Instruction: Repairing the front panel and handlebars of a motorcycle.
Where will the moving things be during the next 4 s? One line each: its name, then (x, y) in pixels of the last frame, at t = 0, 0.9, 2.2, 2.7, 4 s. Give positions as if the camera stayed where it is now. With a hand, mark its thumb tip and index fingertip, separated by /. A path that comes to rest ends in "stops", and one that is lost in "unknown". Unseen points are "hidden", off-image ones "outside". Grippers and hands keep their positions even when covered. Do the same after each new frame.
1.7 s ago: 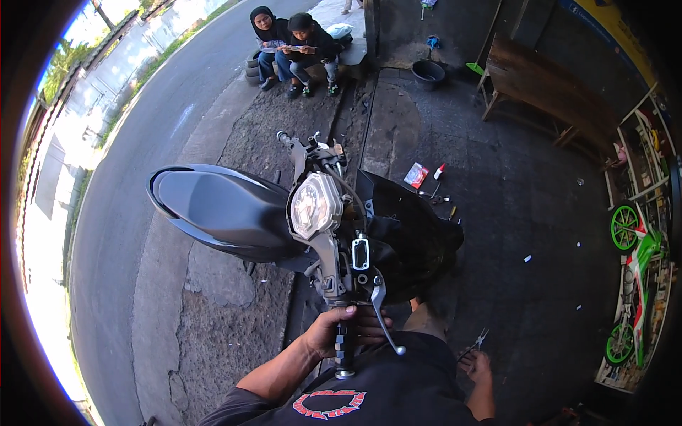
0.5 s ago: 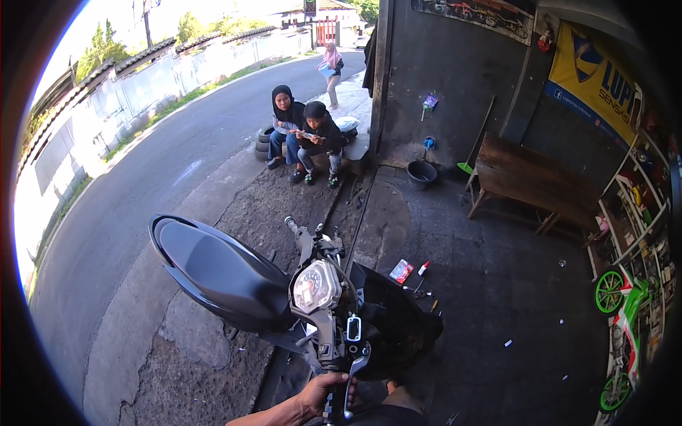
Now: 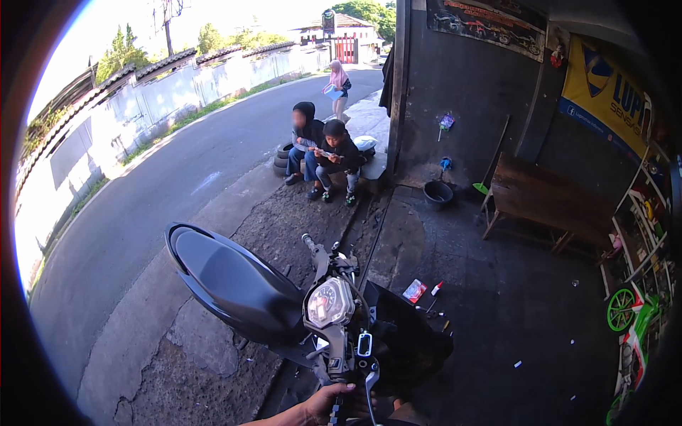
needle-nose pliers: outside outside (439, 369) (391, 339) (374, 331)
left hand: (352, 376)/(357, 394) (352, 387)/(371, 394) (344, 390)/(360, 397) (337, 391)/(363, 397) (337, 388)/(372, 398)
right hand: outside outside (442, 378)/(435, 377) (396, 348)/(397, 354) (374, 340)/(382, 344)

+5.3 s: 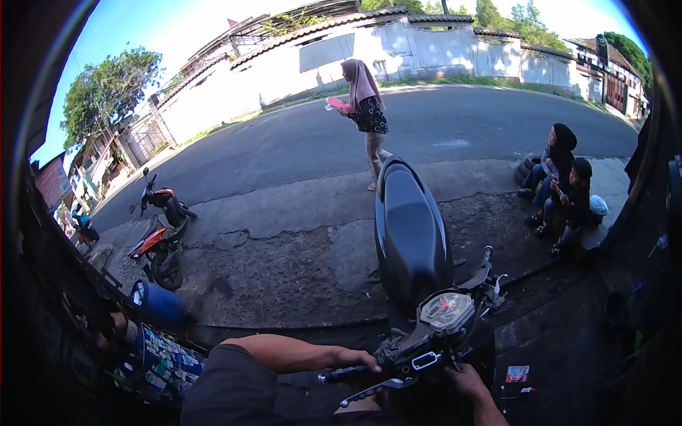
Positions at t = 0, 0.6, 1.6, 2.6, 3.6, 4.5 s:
needle-nose pliers: (456, 364) hidden (456, 371) outside hidden outside
silver brake lever: (373, 391) (384, 395) (378, 394) (378, 393) (380, 393) (375, 376)
left hand: (381, 370)/(388, 390) (402, 375)/(407, 387) (377, 372)/(384, 392) (377, 371)/(382, 393) (384, 368)/(385, 396) (385, 361)/(383, 378)
right hand: (445, 370)/(443, 376) (454, 366)/(455, 363) (449, 377)/(441, 380) outside outside outside

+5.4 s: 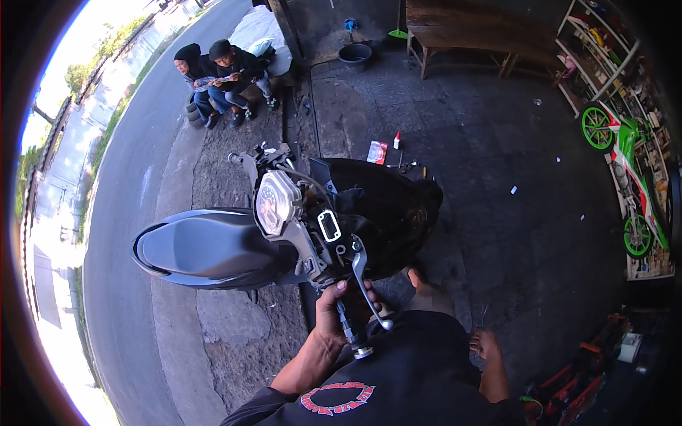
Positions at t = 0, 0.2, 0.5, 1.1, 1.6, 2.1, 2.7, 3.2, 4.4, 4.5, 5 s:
needle-nose pliers: (481, 324) (478, 331) (476, 341) hidden hidden hidden hidden hidden (475, 329) (475, 329) (467, 338)
silver brake lever: (362, 288) (355, 289) (370, 284) (359, 289) (369, 284) (357, 289) (371, 283) (377, 279) (372, 278) (373, 278) (358, 285)
left hand: (339, 282)/(366, 282) (339, 284)/(361, 288) (339, 282)/(373, 279) (340, 281)/(365, 280) (343, 281)/(376, 280) (343, 284)/(364, 285) (352, 280)/(377, 277) (345, 277)/(384, 272) (330, 277)/(369, 270) (330, 279)/(370, 270) (334, 276)/(356, 278)
right hand: (475, 330)/(472, 332) (473, 335)/(469, 338) (471, 344)/(465, 347) (475, 337)/(471, 341) (474, 337)/(481, 340) (473, 344)/(469, 347) (479, 334)/(476, 334) (480, 325)/(477, 325) (465, 335)/(460, 338) stops

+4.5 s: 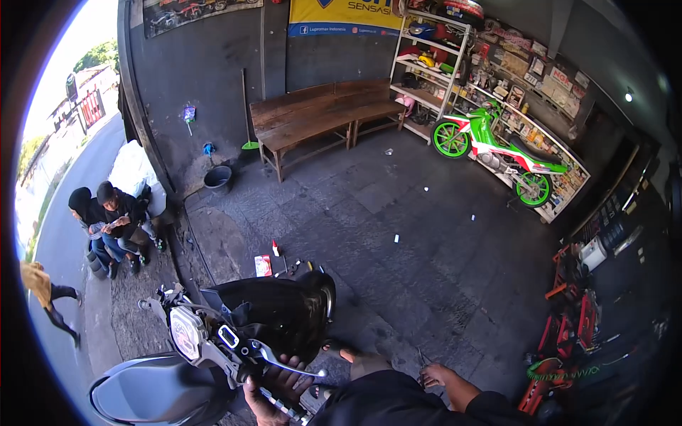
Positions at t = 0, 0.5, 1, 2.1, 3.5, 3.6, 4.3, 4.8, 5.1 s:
silver brake lever: (286, 365) (277, 375) (285, 368) (276, 378) (271, 380) (271, 379) (278, 379) (278, 376) (271, 382)
left hand: (251, 377)/(283, 361) (254, 375)/(273, 370) (251, 375)/(279, 365) (254, 377)/(274, 372) (250, 377)/(271, 378) (248, 377)/(271, 377) (253, 379)/(274, 375) (250, 376)/(272, 370) (251, 376)/(268, 375)

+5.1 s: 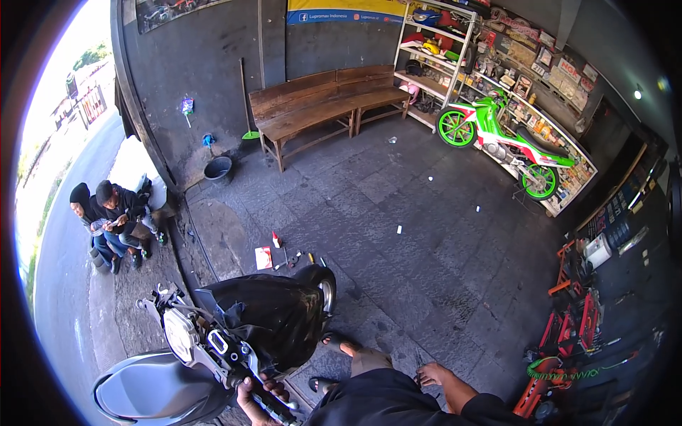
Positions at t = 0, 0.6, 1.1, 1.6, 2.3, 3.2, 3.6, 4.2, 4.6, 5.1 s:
silver brake lever: (263, 384) (271, 378) (274, 373) (261, 384) (261, 384) (266, 383) (269, 383) (264, 385) (275, 376) (269, 385)

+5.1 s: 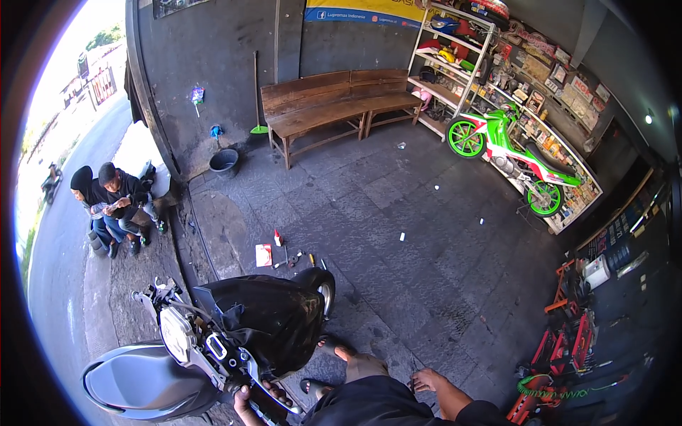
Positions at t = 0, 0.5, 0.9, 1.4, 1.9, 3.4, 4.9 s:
needle-nose pliers: (412, 375) (413, 375) (413, 372) (416, 377) hidden hidden (254, 316)
silver brake lever: (264, 389) (266, 388) (269, 386) (259, 392) (273, 385) (277, 378) (277, 388)
left hand: (240, 388)/(260, 385) (239, 387)/(262, 380) (239, 389)/(262, 379) (237, 385)/(258, 387) (245, 388)/(277, 378) (250, 386)/(282, 372) (252, 395)/(270, 383)
right hand: (411, 377)/(408, 382) (412, 377)/(409, 383) (410, 374)/(407, 379) (413, 379)/(410, 384) (414, 370)/(414, 376) (416, 373)/(418, 374) (263, 322)/(268, 327)

